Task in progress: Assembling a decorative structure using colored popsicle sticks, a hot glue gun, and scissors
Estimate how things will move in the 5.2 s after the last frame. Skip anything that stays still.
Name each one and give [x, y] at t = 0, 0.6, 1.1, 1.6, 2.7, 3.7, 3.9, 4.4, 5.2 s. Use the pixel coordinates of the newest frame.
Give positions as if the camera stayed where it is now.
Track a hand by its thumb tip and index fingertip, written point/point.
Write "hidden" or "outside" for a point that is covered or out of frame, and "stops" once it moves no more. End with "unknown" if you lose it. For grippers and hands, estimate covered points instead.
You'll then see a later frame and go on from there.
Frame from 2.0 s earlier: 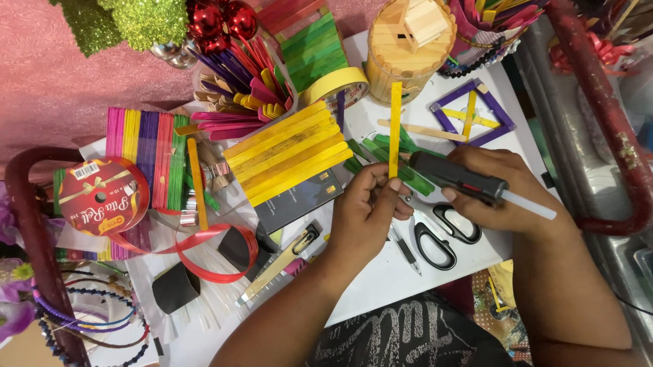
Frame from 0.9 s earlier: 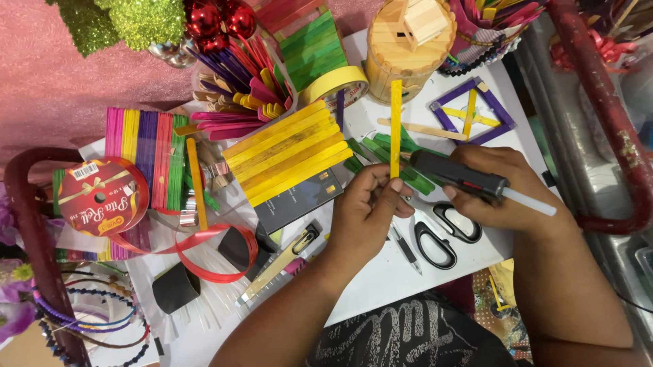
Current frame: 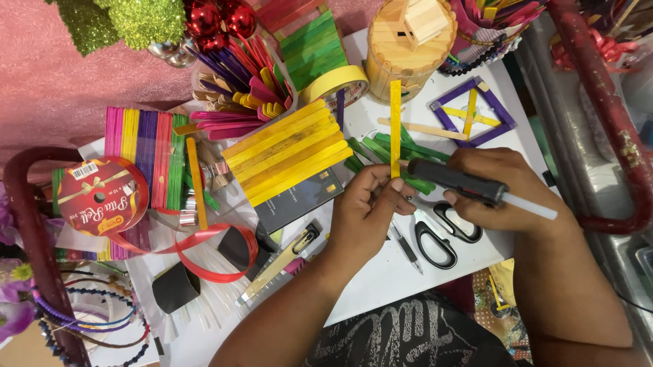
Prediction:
black hot glue gun: [456, 180] [456, 180] [468, 174] [477, 170] [484, 135] stops
yellow popsicle stick: [396, 129] [397, 130] [403, 133] [417, 138] [424, 148] [299, 195] [297, 201] [291, 192] [295, 190]
left hand: [399, 182]/[403, 178] [400, 183]/[405, 181] [401, 185]/[406, 181] [408, 191]/[414, 181] [421, 213]/[420, 212] [206, 208]/[207, 199] [226, 209]/[224, 185] [235, 212]/[249, 184] [250, 214]/[257, 190]
right hand: [450, 191]/[458, 186] [448, 190]/[456, 186] [453, 186]/[457, 176] [460, 178]/[467, 163] [524, 175]/[523, 124] [348, 182]/[344, 178] [344, 185]/[338, 178] [350, 183]/[336, 175] [352, 183]/[341, 175]

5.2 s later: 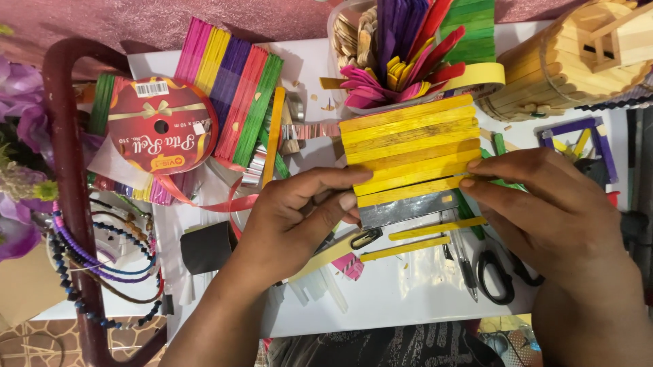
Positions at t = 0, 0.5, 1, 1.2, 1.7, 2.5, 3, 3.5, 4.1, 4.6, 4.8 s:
yellow popsicle stick: [409, 191] [408, 192] [413, 190] [411, 190] [410, 190] [410, 191] [412, 202] [412, 202] [418, 204] [423, 223] [425, 223]
box covered with yellow popsicle sticks: [411, 149] [411, 149] [411, 149] [411, 149] [411, 149] [408, 148] [415, 162] [416, 163] [415, 165] [425, 184] [428, 185]
left hand: [351, 203]/[365, 178] [355, 204]/[369, 194] [369, 193]/[388, 175] [368, 193]/[387, 175] [354, 195]/[378, 178] [377, 194]/[381, 189] [379, 196]/[387, 188] [382, 198]/[377, 159] [376, 193]/[336, 119] [394, 210]/[360, 127] [399, 219]/[363, 129]
right hand: [474, 201]/[468, 190] [472, 203]/[466, 187] [472, 200]/[467, 186] [472, 199]/[468, 186] [472, 195]/[468, 185] [471, 193]/[465, 183] [466, 212]/[465, 203] [460, 206]/[447, 198] [492, 188]/[492, 147] [449, 208]/[460, 143] [447, 213]/[458, 150]

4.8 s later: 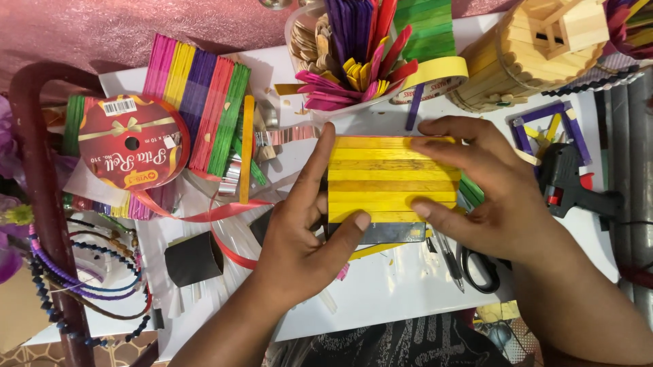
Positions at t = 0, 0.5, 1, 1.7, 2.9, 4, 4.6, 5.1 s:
yellow popsicle stick: [392, 217] [390, 213] [386, 210] [379, 207] [386, 240] [384, 235] [390, 211] [393, 192]
box covered with yellow popsicle sticks: [393, 179] [393, 176] [391, 173] [392, 171] [376, 202] [384, 194] [373, 176] [375, 163]
left hand: [365, 215]/[325, 129] [365, 208]/[351, 145] [359, 201]/[370, 182] [321, 180]/[316, 153] [365, 218]/[379, 188] [376, 229]/[390, 191] [368, 219]/[362, 174] [329, 212]/[326, 220]
right hand: [415, 205]/[418, 144] [406, 215]/[404, 170] [405, 220]/[398, 192] [407, 219]/[391, 207] [414, 231]/[405, 172] [396, 233]/[384, 218] [546, 194]/[546, 185] [444, 228]/[446, 221]

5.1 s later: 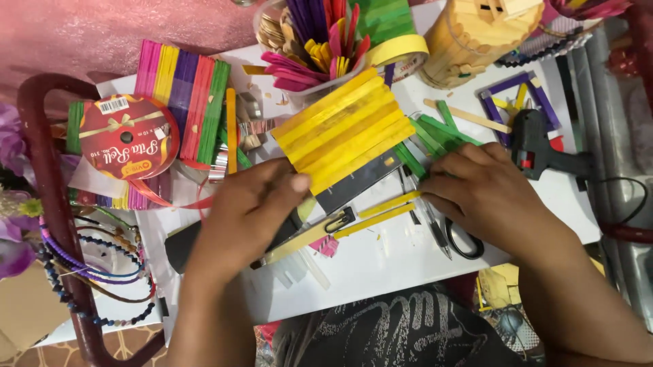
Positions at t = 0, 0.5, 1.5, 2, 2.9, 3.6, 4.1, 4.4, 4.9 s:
yellow popsicle stick: [363, 159] [364, 163] [364, 163] [364, 163] [364, 163] [364, 163] [364, 163] [364, 163] [375, 153]
yellow popsicle stick: [389, 204] [440, 169] [545, 203] [477, 176] [474, 184] [482, 194] [492, 197] [504, 233] [386, 219]
black-handled scissors: [457, 229] [457, 229] [457, 229] [459, 220] [535, 184] [502, 209] [515, 214] [482, 199] [458, 194]
left hand: [306, 181]/[307, 193] [419, 330]/[421, 305] [503, 227]/[516, 201] [467, 189]/[471, 181] [472, 193]/[480, 188] [469, 203]/[480, 193] [486, 207]/[487, 203] [499, 236]/[518, 218] [363, 175]/[361, 153]
right hand: [422, 197]/[424, 191] [466, 208]/[462, 196] [585, 182]/[574, 173] [462, 238]/[468, 199] [529, 261]/[526, 204] [508, 261]/[514, 200] [514, 251]/[522, 205] [496, 231]/[504, 194] [444, 176]/[433, 164]

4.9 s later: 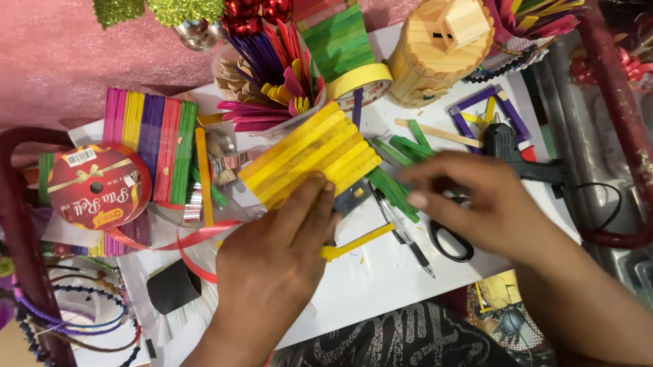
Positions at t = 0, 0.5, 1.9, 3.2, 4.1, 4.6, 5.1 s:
black hot glue gun: [502, 148] [502, 148] [588, 144] [534, 143] [530, 145] [520, 147] [520, 146]
yellow popsicle stick: [344, 185] [337, 184] [327, 197] stops
yellow popsicle stick: [356, 254] [263, 246] [485, 160] [442, 131] stops
left hand: [331, 210]/[327, 188] [338, 222]/[322, 189] [471, 180]/[481, 177] [422, 166]/[434, 146] stops
right hand: [413, 203]/[403, 190] [424, 164]/[435, 163] [506, 150]/[519, 135] [494, 140]/[504, 146] [492, 140]/[502, 149] [485, 145]/[499, 151] [483, 146]/[501, 154]

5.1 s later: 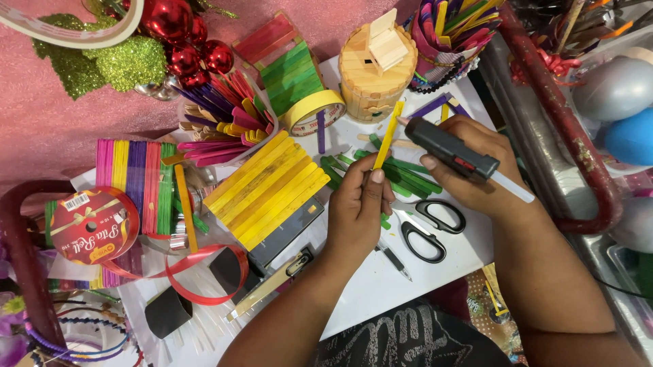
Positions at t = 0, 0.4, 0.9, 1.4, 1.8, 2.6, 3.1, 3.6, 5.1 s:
black hot glue gun: [451, 149] [443, 156] [446, 153] [437, 161] [434, 162] [436, 168] [432, 170] [431, 173] hidden
yellow popsicle stick: [387, 140] [384, 138] [386, 138] [383, 136] [380, 136] [385, 124] [379, 120] [382, 120] [451, 144]
left hand: [374, 174]/[385, 155] [373, 174]/[384, 154] [373, 173]/[384, 154] [372, 173]/[383, 154] [371, 177]/[379, 151] [375, 173]/[387, 162] [371, 177]/[384, 161] [372, 174]/[387, 167] [418, 207]/[431, 213]
right hand: [423, 152]/[442, 157] [419, 157]/[436, 162] [420, 157]/[437, 161] [415, 163]/[430, 168] [415, 167]/[428, 169] [418, 171]/[428, 173] [415, 174]/[424, 175] [418, 180]/[425, 178] [435, 204]/[438, 191]

